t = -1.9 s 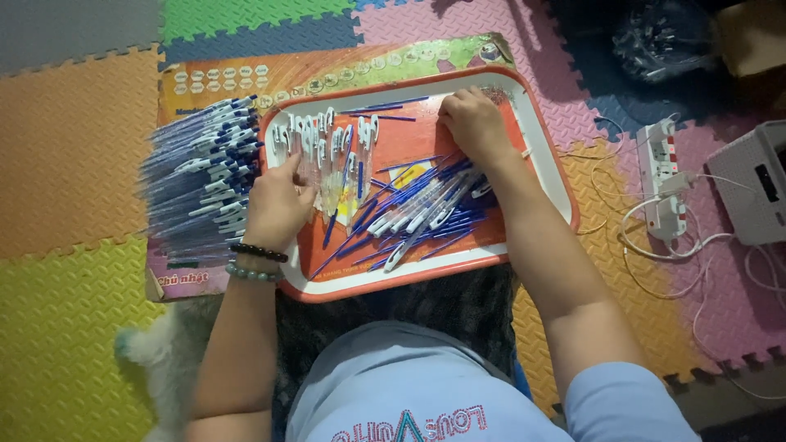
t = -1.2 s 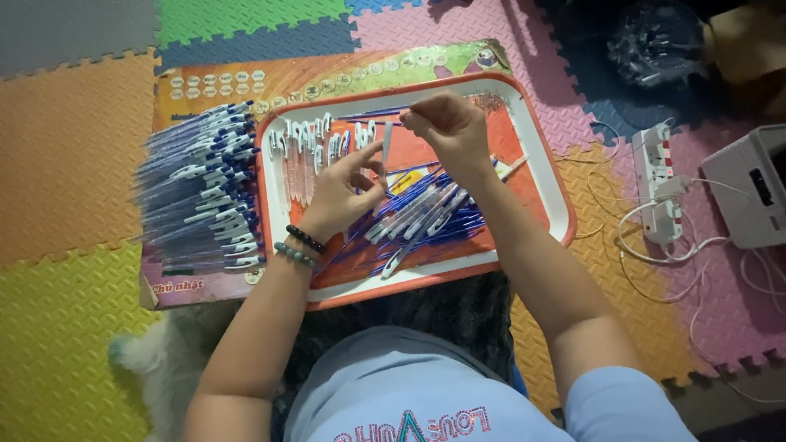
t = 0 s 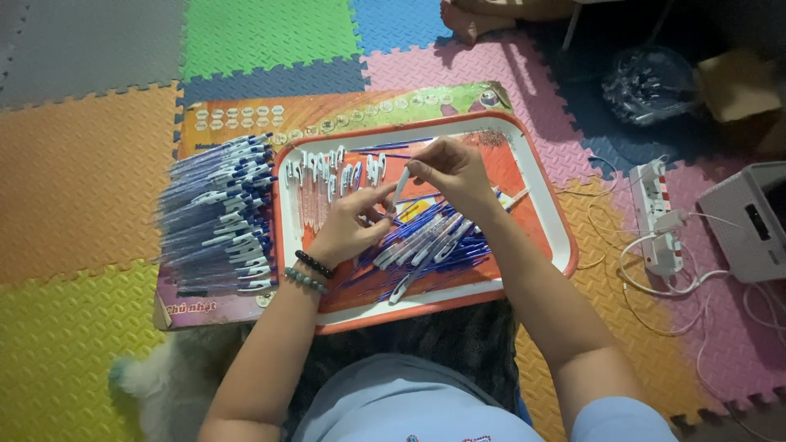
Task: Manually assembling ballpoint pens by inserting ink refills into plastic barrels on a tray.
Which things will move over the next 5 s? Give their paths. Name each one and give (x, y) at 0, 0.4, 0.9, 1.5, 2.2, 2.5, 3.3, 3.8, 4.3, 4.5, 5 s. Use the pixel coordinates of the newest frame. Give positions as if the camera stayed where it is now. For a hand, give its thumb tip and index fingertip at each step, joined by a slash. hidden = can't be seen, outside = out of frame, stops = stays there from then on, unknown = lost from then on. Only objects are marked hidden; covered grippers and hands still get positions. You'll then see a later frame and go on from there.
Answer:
clear pen barrel with white clip: (399, 190) (396, 189) (377, 173) (384, 181) (398, 188) (401, 190) (365, 167) (377, 177) (392, 186) stops
blue ink refill: hidden hidden hidden (441, 155) (438, 150) (425, 166) hidden hidden hidden hidden hidden
left hand: (386, 222)/(398, 180) (387, 217)/(393, 181) (374, 203)/(374, 169) (377, 207)/(380, 173) (381, 216)/(393, 186) (381, 217)/(395, 187) (368, 198)/(366, 163) (376, 204)/(378, 179) (383, 211)/(389, 186) stops
right hand: (411, 165)/(414, 159) (414, 164)/(411, 166) (438, 201)/(438, 195) (471, 135)/(478, 127) (477, 120)/(476, 116) (440, 141)/(445, 132) (465, 203)/(465, 194) (451, 203)/(455, 196) (435, 155)/(432, 152) (429, 156)/(425, 153) (429, 159)/(430, 163)

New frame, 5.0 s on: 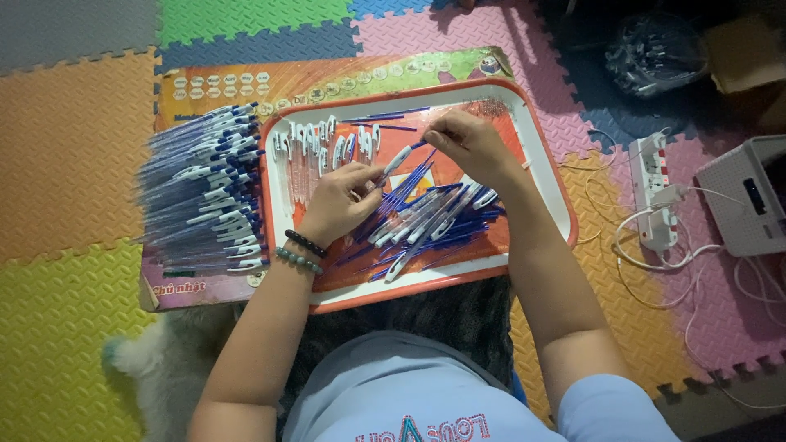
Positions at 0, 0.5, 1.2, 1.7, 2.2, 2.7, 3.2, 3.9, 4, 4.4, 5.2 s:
clear pen barrel with white clip: (392, 167) (396, 166) (405, 166) (406, 164) (402, 159) (396, 156) (396, 156) (384, 155) (348, 142) (206, 195) hidden
blue pen plunger cap: (419, 144) (422, 145) (424, 135) (423, 136) (420, 128) (417, 130) (418, 132) (410, 137) (371, 127) hidden hidden
left hand: (375, 191)/(388, 165) (383, 191)/(392, 170) (401, 194)/(405, 173) (400, 190)/(405, 167) (395, 183)/(397, 161) (389, 177)/(391, 157) (390, 177)/(392, 158) (369, 177)/(378, 163) (332, 171)/(342, 152) (187, 217)/(191, 199) (199, 224)/(206, 201)
right hand: (427, 134)/(428, 138) (424, 134)/(426, 122) (435, 113)/(429, 106) (429, 116)/(423, 107) (430, 117)/(424, 112) (422, 128)/(416, 130) (421, 130)/(417, 136) (445, 111)/(441, 113) (445, 110)/(443, 112) (453, 103)/(455, 102) (517, 174)/(507, 157)

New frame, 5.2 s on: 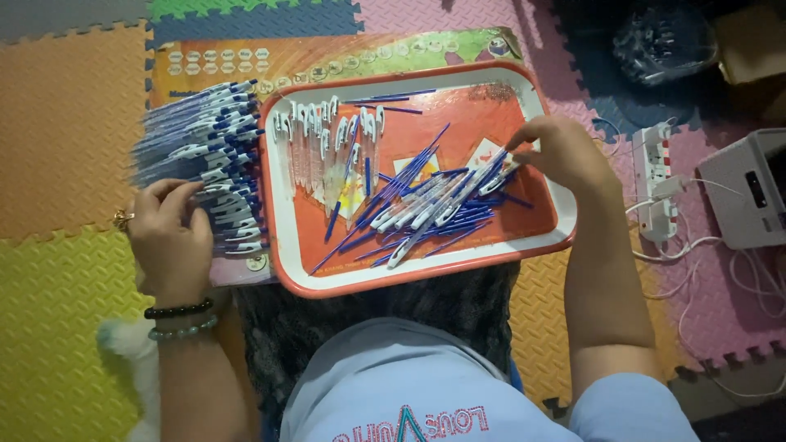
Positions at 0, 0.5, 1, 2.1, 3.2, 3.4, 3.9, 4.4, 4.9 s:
clear pen barrel with white clip: hidden (473, 165) (405, 148) (406, 139) (402, 134) (402, 135) (394, 126) (377, 111) (378, 115)
left hand: (193, 210)/(199, 186) (337, 193)/(349, 182) (403, 144)/(408, 144) (405, 177)/(407, 136) (401, 161)/(401, 123) (401, 163)/(402, 127) (395, 158)/(392, 122) (380, 142)/(375, 109) (379, 144)/(372, 112)
right hand: (520, 163)/(511, 145) (484, 164)/(486, 156) (426, 170)/(425, 159) (428, 102)/(432, 91) (495, 145)/(495, 138) (485, 150)/(489, 146) (443, 170)/(450, 163) (410, 163)/(412, 165) (418, 156)/(421, 154)

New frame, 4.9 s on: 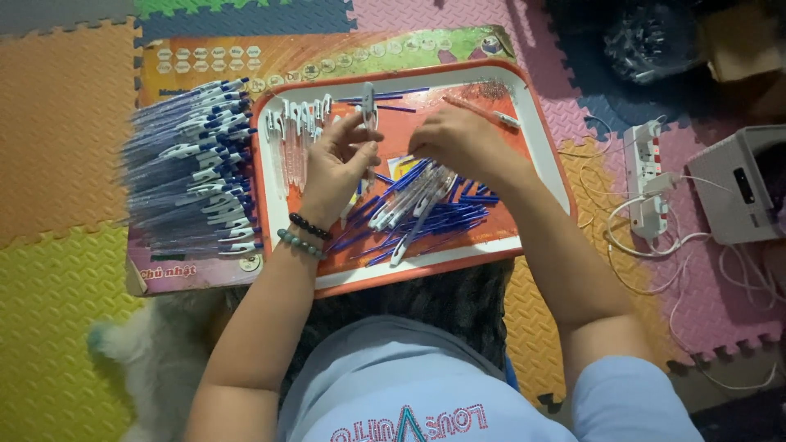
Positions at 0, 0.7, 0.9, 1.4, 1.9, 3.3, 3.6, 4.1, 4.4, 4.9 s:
clear pen barrel with white clip: (370, 113) (396, 133) (399, 134) (399, 131) (378, 120) (387, 134) (386, 132) (389, 136) (397, 140) (399, 138)
blue ink refill: hidden (450, 63) (445, 65) (413, 86) hidden hidden hidden hidden hidden hidden
blue pen plunger cap: hidden hidden hidden hidden hidden (400, 137) (399, 132) (402, 135) (426, 102) (418, 108)
left hand: (371, 142)/(364, 111) (392, 165)/(391, 128) (392, 168)/(395, 131) (393, 167)/(393, 128) (380, 153)/(376, 117) (392, 152)/(390, 147) (392, 150)/(392, 145) (396, 155)/(391, 148) (396, 164)/(395, 144) (396, 165)/(394, 145)
right hand: (411, 154)/(414, 153) (452, 54)/(466, 12) (443, 60)/(457, 16) (408, 97)/(421, 67) (432, 143)/(436, 136) (401, 132)/(402, 121) (401, 131)/(401, 115) (403, 123)/(404, 110) (440, 91)/(450, 72) (425, 100)/(436, 80)

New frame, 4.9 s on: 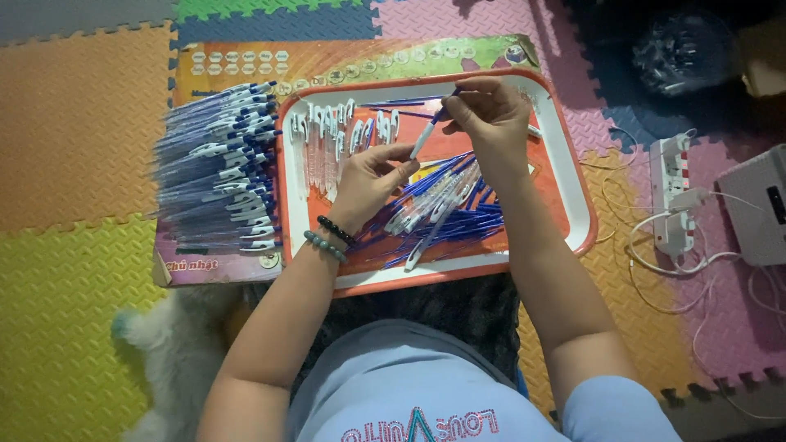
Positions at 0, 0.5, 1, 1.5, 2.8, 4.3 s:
clear pen barrel with white clip: (420, 142) (420, 142) (419, 143) (415, 142) (382, 130) hidden
clear pen barrel with white clip: (533, 129) (533, 129) (533, 129) (533, 129) (533, 129) (497, 114)
left hand: (416, 169)/(415, 149) (414, 167)/(417, 151) (413, 165)/(416, 152) (407, 157)/(408, 148) (374, 154)/(382, 134) (347, 144)/(348, 117)
right hand: (448, 106)/(460, 86) (442, 109)/(449, 90) (439, 114)/(443, 96) (437, 115)/(434, 115) (449, 113)/(446, 108) (521, 103)/(521, 98)

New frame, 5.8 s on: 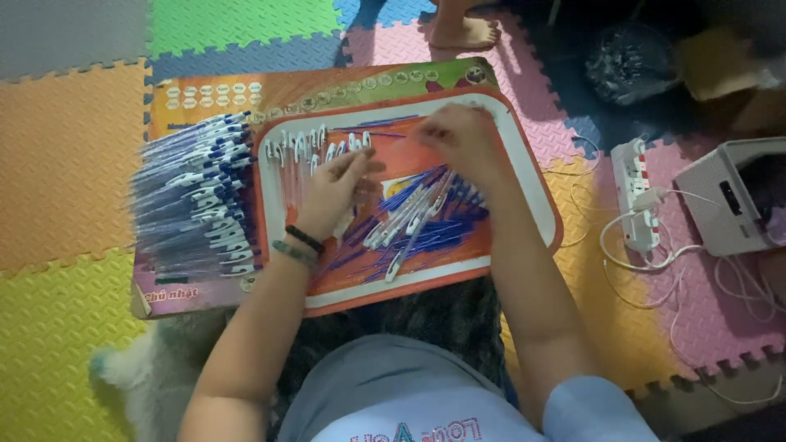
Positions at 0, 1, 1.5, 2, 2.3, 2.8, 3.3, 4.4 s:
clear pen barrel with white clip: hidden (357, 147) (361, 148) (371, 158) (372, 158) (375, 156) (374, 157) (367, 166)
left hand: (364, 157)/(374, 151) (370, 165)/(358, 158) (371, 162)/(368, 153) (365, 167)/(373, 156) (365, 168)/(373, 154) (365, 165)/(373, 152) (365, 166)/(374, 153) (379, 180)/(375, 174)
right hand: (417, 136)/(420, 133) (379, 164)/(380, 159) (379, 157)/(378, 147) (394, 131)/(400, 123) (395, 133)/(399, 125) (393, 136)/(392, 130) (394, 136)/(389, 129) (378, 179)/(385, 169)

